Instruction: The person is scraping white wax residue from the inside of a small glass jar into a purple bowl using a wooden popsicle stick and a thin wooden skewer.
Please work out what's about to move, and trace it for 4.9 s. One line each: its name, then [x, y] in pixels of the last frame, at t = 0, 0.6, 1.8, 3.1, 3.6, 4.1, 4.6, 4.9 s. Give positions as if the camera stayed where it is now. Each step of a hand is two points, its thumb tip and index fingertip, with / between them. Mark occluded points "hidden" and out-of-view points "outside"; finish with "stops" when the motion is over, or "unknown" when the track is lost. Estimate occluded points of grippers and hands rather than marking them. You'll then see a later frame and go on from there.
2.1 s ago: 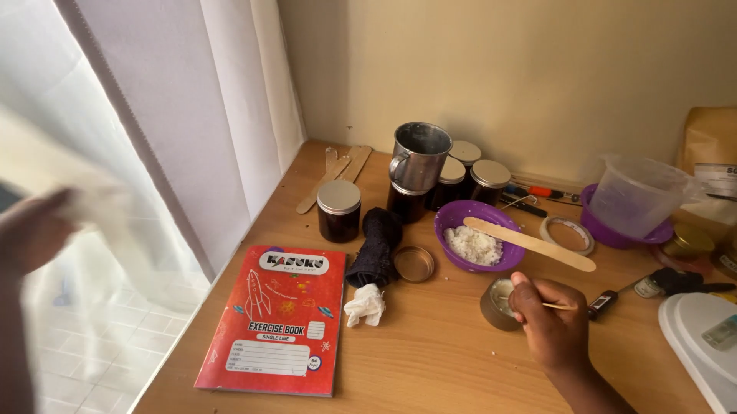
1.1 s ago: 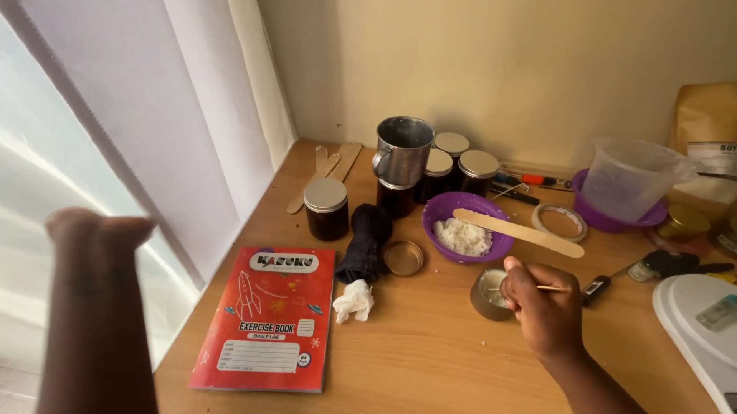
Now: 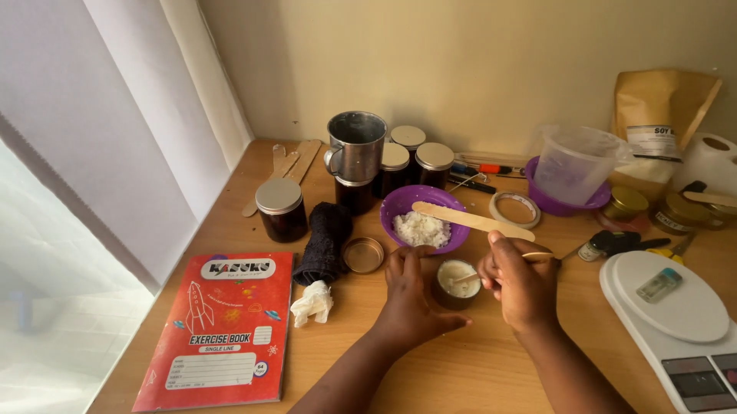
wooden popsicle stick: [504, 266] [507, 262] [498, 273] [527, 265] [529, 267] [519, 267] stops
left hand: [470, 325]/[433, 251] [459, 320]/[444, 261] [468, 321]/[458, 274] [467, 324]/[452, 266] [465, 324]/[456, 270] stops
right hand: [494, 235]/[507, 278] [504, 228]/[512, 272] [486, 240]/[490, 288] [533, 222]/[538, 271] [549, 227]/[536, 271] [527, 226]/[524, 271] [531, 220]/[519, 265] [546, 227]/[526, 264]

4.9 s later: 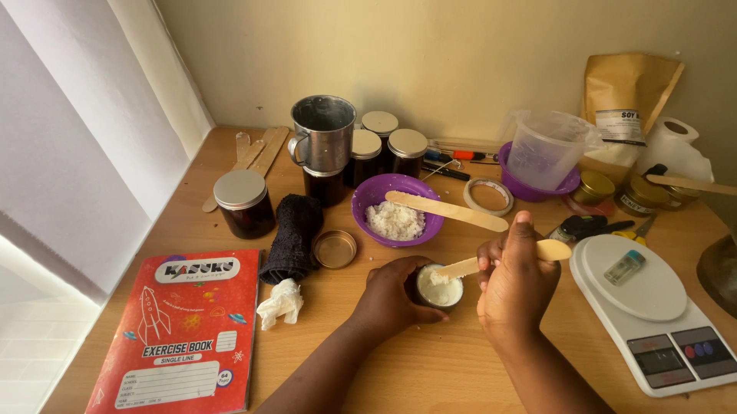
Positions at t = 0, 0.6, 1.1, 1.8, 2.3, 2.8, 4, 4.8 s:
wooden popsicle stick: [501, 261] [490, 256] [486, 260] [494, 256] [480, 258] stops
left hand: [443, 321]/[435, 265] [442, 322]/[437, 265] [446, 322]/[434, 265] [441, 323]/[435, 268] [438, 322]/[433, 260] [427, 318]/[424, 259] [436, 327]/[435, 269] [444, 331]/[426, 269]
right hand: [523, 216]/[503, 255] [500, 207]/[498, 254] [493, 211]/[482, 257] [504, 211]/[507, 257] [483, 223]/[503, 264] [493, 212]/[501, 260] [499, 212]/[501, 259] [487, 214]/[493, 261]

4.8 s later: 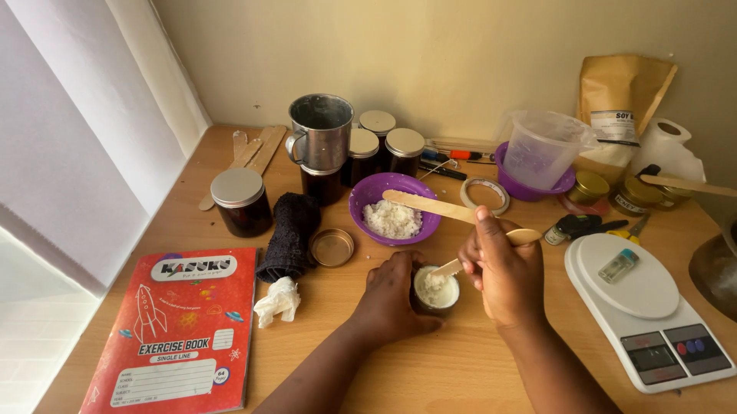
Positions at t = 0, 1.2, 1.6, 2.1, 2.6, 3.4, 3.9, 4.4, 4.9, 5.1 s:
wooden popsicle stick: [481, 255] [475, 251] [469, 263] [479, 258] [485, 262] [464, 266] [480, 258] [479, 265] [479, 260] [466, 255]
left hand: [440, 327]/[423, 266] [434, 318]/[430, 264] [427, 318]/[425, 257] [438, 318]/[420, 264] [431, 321]/[432, 268] [427, 327]/[430, 253] [426, 328]/[428, 258] [443, 327]/[425, 271] [436, 329]/[433, 272] [435, 331]/[433, 270]
right hand: [484, 210]/[490, 256] [482, 217]/[493, 262] [456, 239]/[484, 275] [491, 212]/[480, 256] [493, 221]/[487, 265] [447, 246]/[466, 284] [485, 213]/[481, 260] [490, 218]/[479, 265] [488, 217]/[481, 261] [464, 216]/[475, 261]

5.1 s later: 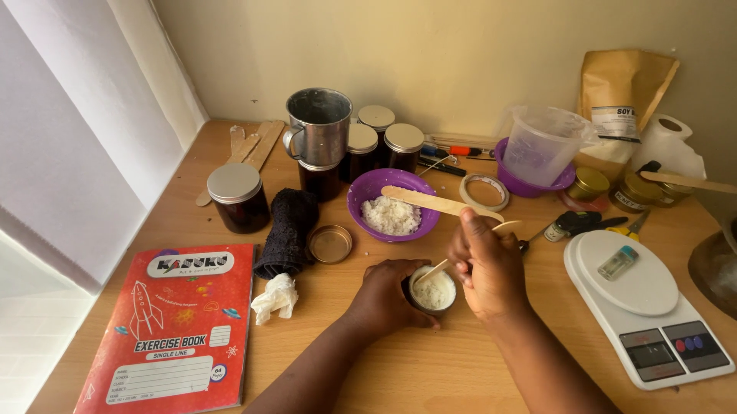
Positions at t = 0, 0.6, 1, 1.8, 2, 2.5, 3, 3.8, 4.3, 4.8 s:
wooden popsicle stick: [465, 252] [477, 258] [474, 264] [455, 268] [462, 256] [470, 266] [471, 255] [472, 257] [471, 261] [465, 264]
left hand: [434, 328]/[432, 266] [432, 322]/[424, 259] [438, 324]/[421, 268] [428, 323]/[429, 258] [425, 324]/[426, 254] [430, 321]/[429, 266] [422, 321]/[427, 258] [430, 321]/[423, 257] [431, 317]/[426, 264] [426, 320]/[422, 253]
right hand: [464, 212]/[475, 257] [477, 215]/[467, 261] [480, 220]/[478, 273] [435, 248]/[456, 281] [447, 224]/[466, 267] [471, 226]/[470, 274] [469, 223]/[481, 265] [467, 214]/[468, 262] [468, 224]/[467, 268] [451, 243]/[478, 272]

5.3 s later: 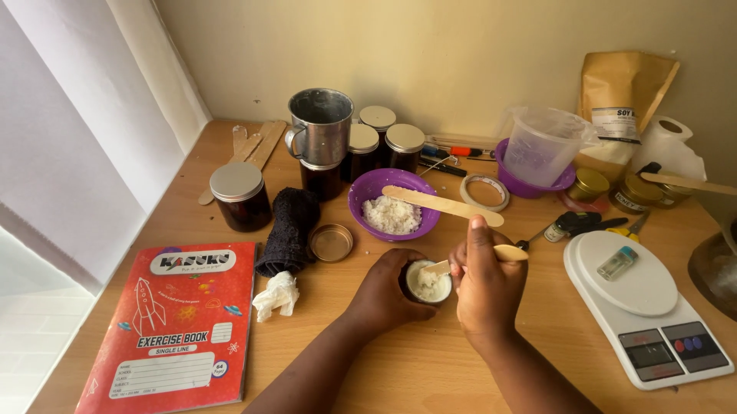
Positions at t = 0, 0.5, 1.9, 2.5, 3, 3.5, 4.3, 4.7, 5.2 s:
small glass jar with wax: [427, 283] [429, 287] [428, 284] [421, 282] [380, 236] [382, 238] [378, 238] [367, 233] [380, 236]
wooden popsicle stick: [473, 260] [462, 257] [478, 245] [484, 251] [450, 232] [462, 234] [449, 237] [459, 241] [453, 243]
left hand: [434, 314]/[423, 260] [432, 320]/[425, 254] [421, 294]/[431, 252] [417, 285]/[432, 247] [389, 250]/[370, 211] [395, 246]/[371, 209] [389, 248]/[366, 211] [379, 241]/[350, 208] [391, 252]/[366, 211]
right hand: [474, 219]/[467, 266] [453, 226]/[475, 268] [485, 200]/[482, 256] [521, 200]/[511, 232] [495, 202]/[460, 216] [481, 230]/[459, 231] [477, 217]/[459, 231] [487, 221]/[475, 240] [476, 228]/[460, 240]

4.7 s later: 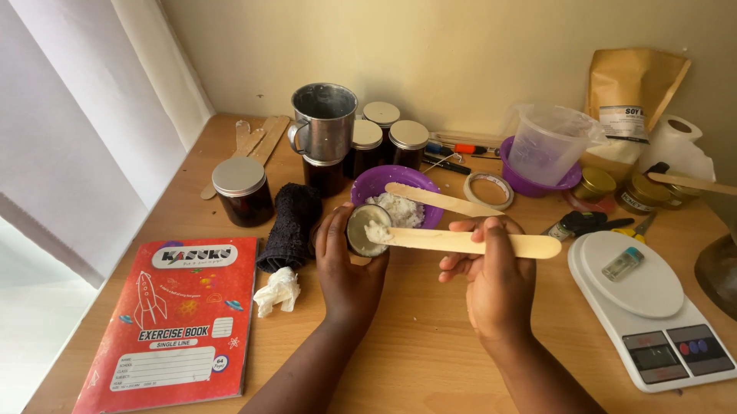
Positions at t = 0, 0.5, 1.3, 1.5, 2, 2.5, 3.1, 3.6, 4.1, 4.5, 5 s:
small glass jar with wax: [368, 231] [382, 235] [419, 263] [426, 274] [428, 284] stops
wooden popsicle stick: [462, 241] [456, 243] [476, 214] [467, 217] [428, 232] [367, 245] [346, 230] [351, 226] [355, 231] [356, 231] [355, 238]
wooden popsicle stick: [446, 201] [446, 201] [446, 201] [446, 201] [446, 201] [446, 201] [445, 203] [438, 204] [424, 217] [422, 220] [433, 215]
left hand: [381, 239]/[352, 206] [393, 251]/[368, 209] [441, 286]/[409, 235] [441, 299]/[421, 245] [421, 266]/[398, 238] [383, 228]/[380, 217] [338, 224]/[344, 209] [348, 221]/[356, 211] [362, 225]/[361, 215] stops
right hand: [491, 222]/[478, 240] [480, 229]/[463, 240] [505, 211]/[497, 201] [484, 212]/[485, 205] [419, 242]/[422, 226] [472, 230]/[513, 208] [484, 201]/[468, 196] [466, 207]/[459, 209] [450, 213]/[445, 223] [454, 213]/[446, 226] [463, 210]/[453, 224]

